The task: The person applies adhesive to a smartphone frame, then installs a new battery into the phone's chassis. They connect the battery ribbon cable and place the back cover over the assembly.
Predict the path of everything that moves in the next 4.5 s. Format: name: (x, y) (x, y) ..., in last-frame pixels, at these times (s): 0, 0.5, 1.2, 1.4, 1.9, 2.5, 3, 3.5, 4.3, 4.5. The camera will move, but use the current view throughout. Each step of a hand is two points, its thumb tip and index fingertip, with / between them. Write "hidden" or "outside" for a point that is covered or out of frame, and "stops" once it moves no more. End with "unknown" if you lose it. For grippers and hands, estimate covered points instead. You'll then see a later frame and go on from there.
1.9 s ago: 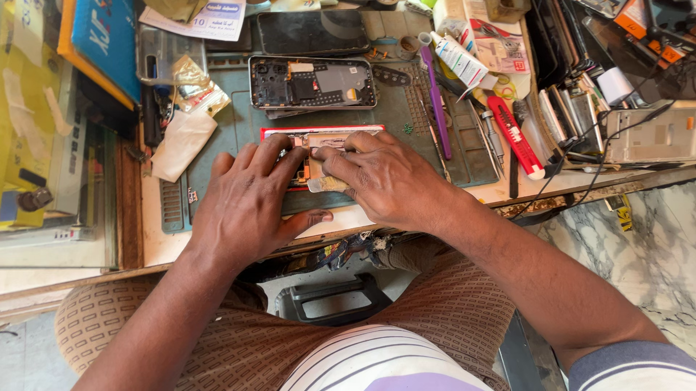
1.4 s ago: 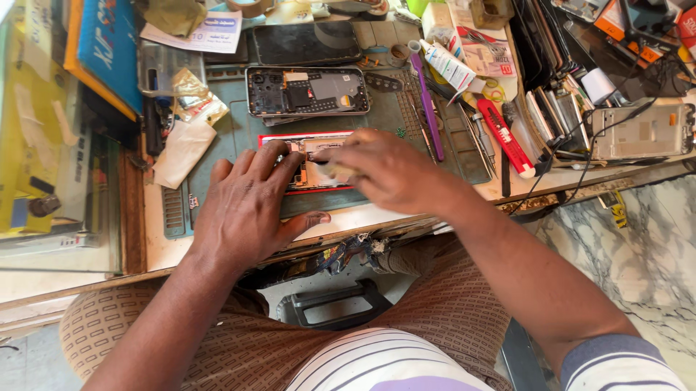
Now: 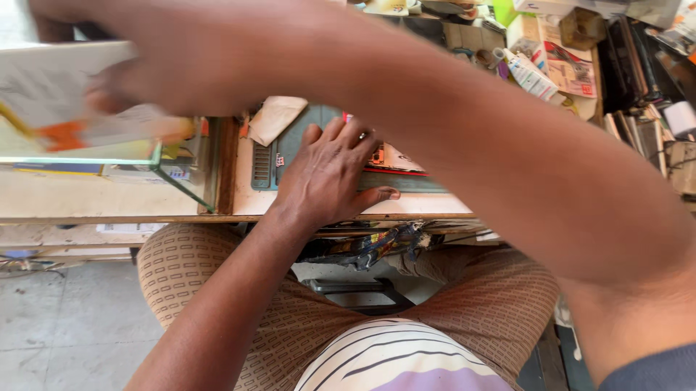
silver phone battery with orange tape: (82, 96) (429, 136) (420, 147) (414, 150) (414, 147) (415, 151) (414, 150) (419, 150) (407, 148) (399, 149)
left hand: (393, 199)/(375, 142) (392, 194)/(379, 136) (390, 188)/(380, 135) (390, 186)/(380, 134) (389, 186)/(379, 135) (391, 185)/(380, 130) (392, 188)/(383, 141) (398, 189)/(383, 135) (393, 189)/(374, 130) (392, 188)/(373, 127)
right hand: (88, 102)/(53, 41) (440, 135)/(431, 119) (426, 149)/(413, 121) (420, 152)/(414, 125) (415, 165)/(415, 144) (419, 180)/(421, 142) (424, 181)/(424, 147) (443, 181)/(447, 131) (396, 171)/(395, 135) (399, 166)/(393, 135)

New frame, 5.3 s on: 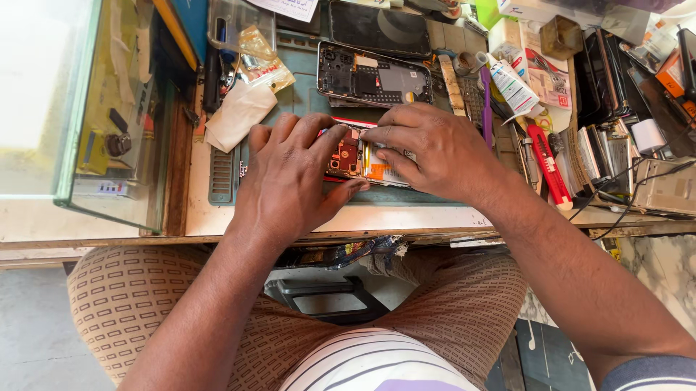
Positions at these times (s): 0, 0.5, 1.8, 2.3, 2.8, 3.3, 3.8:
silver phone battery with orange tape: (386, 161) (390, 167) (398, 170) (397, 171) (399, 167) (408, 166) (405, 164)
open smartphone chassis: (370, 156) (377, 161) (382, 164) stops
right hand: (383, 157)/(370, 136) (380, 160)/(375, 138) (381, 153)/(370, 133) (381, 158)/(366, 140) (408, 149)/(396, 125) (448, 172)/(441, 159) (428, 196)/(441, 186)

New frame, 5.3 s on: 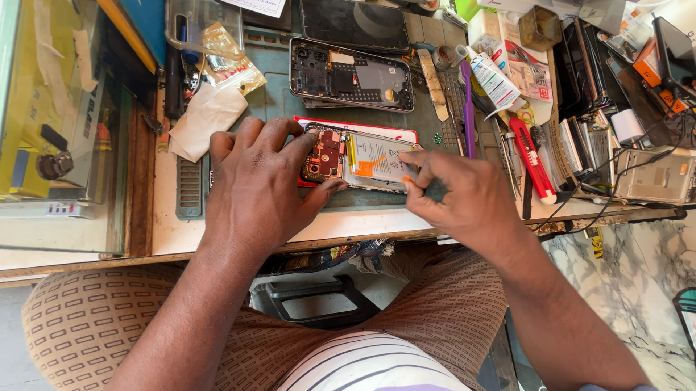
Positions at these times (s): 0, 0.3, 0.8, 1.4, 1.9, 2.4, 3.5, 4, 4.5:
silver phone battery with orange tape: (378, 160) (378, 162) (376, 161) (376, 161) (359, 165) (353, 167) (365, 167) (353, 170) (374, 161)
open smartphone chassis: (361, 157) (361, 159) (358, 158) (358, 157) (351, 159) (346, 157) (352, 160) (347, 161) (354, 158)
right hand: (408, 188)/(426, 181) (402, 192)/(409, 173) (371, 189)/(377, 163) (382, 189)/(373, 165) (360, 157)/(347, 138) (360, 155)/(344, 140) (360, 153)/(345, 136) (352, 156)/(344, 142) (358, 176)/(356, 127)

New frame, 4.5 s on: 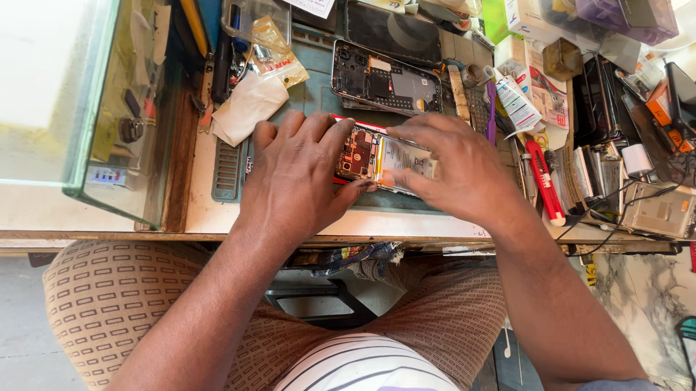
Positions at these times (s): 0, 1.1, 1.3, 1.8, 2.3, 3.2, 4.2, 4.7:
silver phone battery with orange tape: (407, 165) (408, 176) (407, 177) (406, 175) (403, 176) (400, 175) (409, 179) (415, 179)
open smartphone chassis: (388, 160) (390, 170) (391, 170) (388, 171) (387, 172) (385, 174) (393, 174) (399, 174)
left hand: (360, 188)/(346, 121) (364, 207)/(352, 133) (363, 206)/(350, 132) (357, 207)/(348, 129) (363, 210)/(347, 135) (364, 207)/(345, 137) (367, 208)/(359, 131) (367, 201)/(369, 126)
right hand: (390, 178)/(393, 131) (382, 154)/(377, 139) (382, 156)/(380, 141) (386, 157)/(377, 131) (386, 159)/(384, 145) (381, 156)/(385, 142) (388, 161)/(389, 140) (397, 165)/(396, 148)

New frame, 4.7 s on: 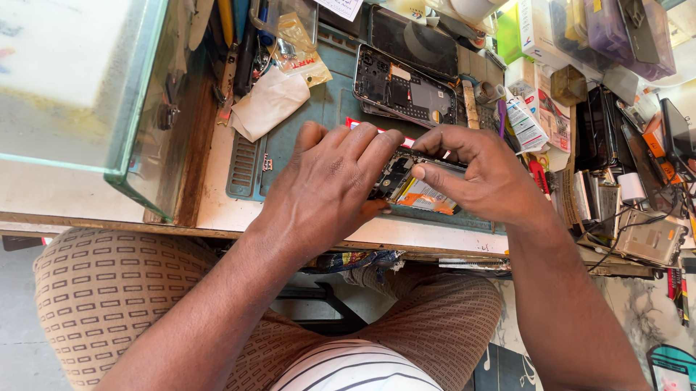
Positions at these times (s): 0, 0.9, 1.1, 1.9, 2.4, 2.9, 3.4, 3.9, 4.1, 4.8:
silver phone battery with orange tape: (432, 189) (430, 190) (425, 186) (424, 180) (424, 176) (416, 170) (426, 177) stops
open smartphone chassis: (415, 182) (414, 182) (408, 179) (406, 176) (408, 173) (402, 166) (417, 176) stops
left hand: (383, 207)/(396, 133) (394, 189)/(403, 97) (388, 188)/(383, 88) (406, 176)/(380, 102) (371, 204)/(378, 110) (374, 198)/(381, 146) (370, 163)/(360, 161) (384, 133)/(382, 136) (388, 137)/(386, 139) (391, 140)/(388, 145)
right hand: (415, 173)/(414, 156) (407, 169)/(409, 159) (408, 165)/(402, 144) (412, 214)/(411, 138) (411, 210)/(414, 131) (404, 213)/(424, 140) (402, 237)/(412, 212) (394, 247)/(409, 207) (393, 244)/(409, 202) (393, 245)/(409, 200)

